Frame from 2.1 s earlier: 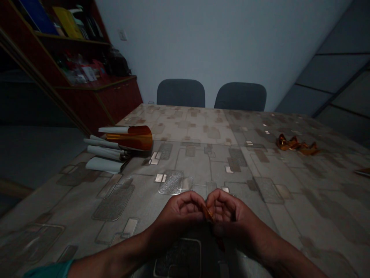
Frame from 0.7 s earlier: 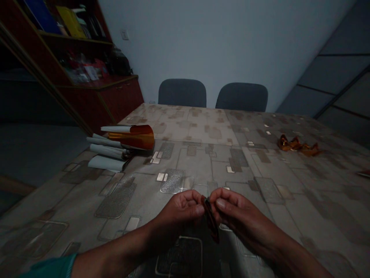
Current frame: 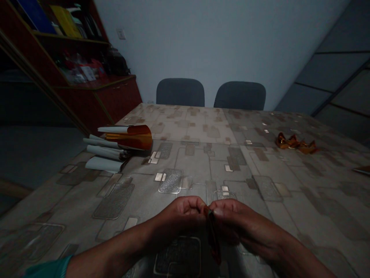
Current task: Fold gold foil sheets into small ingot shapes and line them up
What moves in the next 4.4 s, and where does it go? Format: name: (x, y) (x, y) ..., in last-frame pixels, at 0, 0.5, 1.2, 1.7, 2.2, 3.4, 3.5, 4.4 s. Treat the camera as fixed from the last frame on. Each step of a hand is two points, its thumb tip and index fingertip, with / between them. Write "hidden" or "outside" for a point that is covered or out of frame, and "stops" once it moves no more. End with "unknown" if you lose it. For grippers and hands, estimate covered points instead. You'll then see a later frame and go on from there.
gold foil ingot: (213, 230) (210, 216) (206, 214) (205, 213) (205, 212) (203, 212) (203, 212) (209, 214)
left hand: (208, 217)/(205, 218) (205, 211)/(212, 213) (206, 212)/(207, 209) (209, 212)/(205, 207) (209, 212)/(204, 206) (210, 214)/(201, 205) (209, 213)/(201, 204) (207, 212)/(205, 210)
right hand: (212, 212)/(217, 225) (213, 205)/(211, 214) (209, 209)/(207, 216) (209, 208)/(210, 214) (208, 212)/(207, 215) (199, 218)/(202, 218) (200, 215)/(202, 218) (207, 211)/(203, 218)

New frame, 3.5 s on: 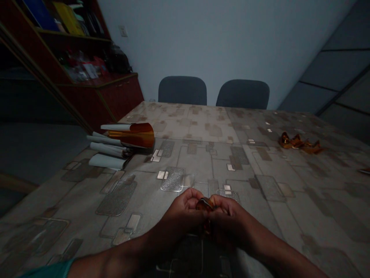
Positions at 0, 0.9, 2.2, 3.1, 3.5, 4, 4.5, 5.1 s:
gold foil ingot: (206, 210) (212, 212) (214, 209) (213, 211) (205, 207) (204, 207) (205, 208) (207, 210)
left hand: (212, 212)/(203, 203) (210, 210)/(208, 208) (208, 204)/(208, 206) (208, 206)/(212, 207) (204, 204)/(209, 203) (207, 203)/(209, 205) (211, 205)/(209, 207) (214, 210)/(210, 209)
right hand: (203, 214)/(205, 216) (210, 210)/(205, 216) (211, 207)/(207, 216) (210, 211)/(200, 215) (214, 207)/(210, 215) (210, 209)/(208, 214) stops

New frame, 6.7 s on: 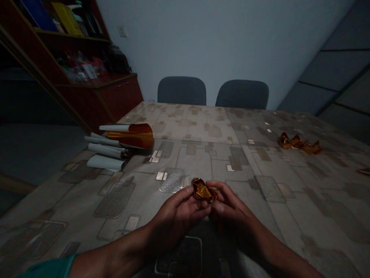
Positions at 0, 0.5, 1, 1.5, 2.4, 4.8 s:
gold foil ingot: (203, 192) (211, 193) (209, 191) (212, 195) (210, 196) (213, 219)
left hand: (197, 188)/(207, 189) (204, 194)/(209, 195) (202, 193)/(205, 197) (207, 199)/(201, 204) (207, 203)/(205, 203) (214, 214)/(215, 229)
right hand: (212, 203)/(205, 190) (213, 195)/(212, 191) (208, 200)/(210, 191) (207, 202)/(213, 198) (203, 207)/(210, 199) (211, 221)/(203, 230)

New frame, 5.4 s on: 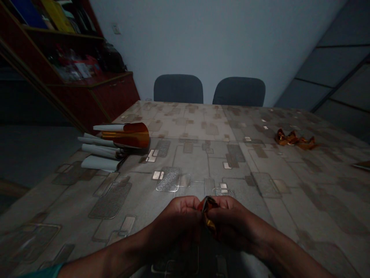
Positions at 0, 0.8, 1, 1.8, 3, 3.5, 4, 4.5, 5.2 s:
gold foil ingot: (209, 213) (207, 213) (207, 213) (201, 197) (204, 199) (205, 199) (208, 198) (208, 199) (206, 209)
left hand: (207, 212)/(207, 222) (208, 211)/(203, 216) (210, 211)/(204, 216) (200, 195)/(204, 196) (204, 209)/(203, 195) (206, 210)/(202, 192) (201, 205)/(192, 181) (202, 201)/(202, 205) (204, 207)/(204, 213)
right hand: (204, 213)/(201, 221) (203, 213)/(204, 221) (202, 212)/(205, 220) (201, 212)/(196, 196) (205, 210)/(206, 201) (208, 210)/(206, 190) (204, 206)/(209, 200) (203, 206)/(212, 204) (204, 216)/(208, 211)

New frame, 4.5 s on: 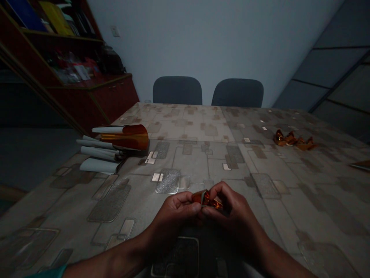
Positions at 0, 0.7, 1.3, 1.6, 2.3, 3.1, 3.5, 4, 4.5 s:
gold foil ingot: (208, 201) (206, 211) (204, 213) (204, 214) (205, 209) (202, 193) (208, 195) (208, 197) (212, 195)
left hand: (202, 203)/(202, 207) (204, 209)/(204, 215) (207, 212)/(201, 214) (210, 213)/(200, 214) (205, 205)/(202, 210) (196, 195)/(201, 199) (203, 204)/(204, 213) (201, 202)/(200, 210) (200, 202)/(193, 195)
right hand: (203, 208)/(212, 206) (204, 218)/(208, 213) (201, 217)/(208, 213) (202, 217)/(210, 213) (203, 206)/(207, 206) (205, 211)/(200, 185) (203, 207)/(198, 190) (204, 209)/(199, 198) (210, 204)/(208, 194)

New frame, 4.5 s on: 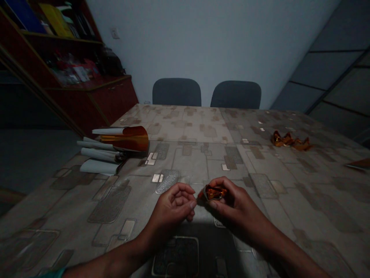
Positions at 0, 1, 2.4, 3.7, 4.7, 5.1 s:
gold foil ingot: (212, 195) (207, 196) (205, 206) (207, 211) (201, 208) (202, 212)
left hand: (199, 202)/(193, 195) (201, 197)/(192, 194) (201, 198)/(200, 194) (206, 205)/(204, 198) (207, 204)/(198, 195) (211, 211)/(202, 199)
right hand: (209, 204)/(207, 194) (204, 206)/(207, 204) (208, 205)/(205, 196) (201, 213)/(203, 196) (201, 208)/(201, 194) (200, 214)/(202, 199)

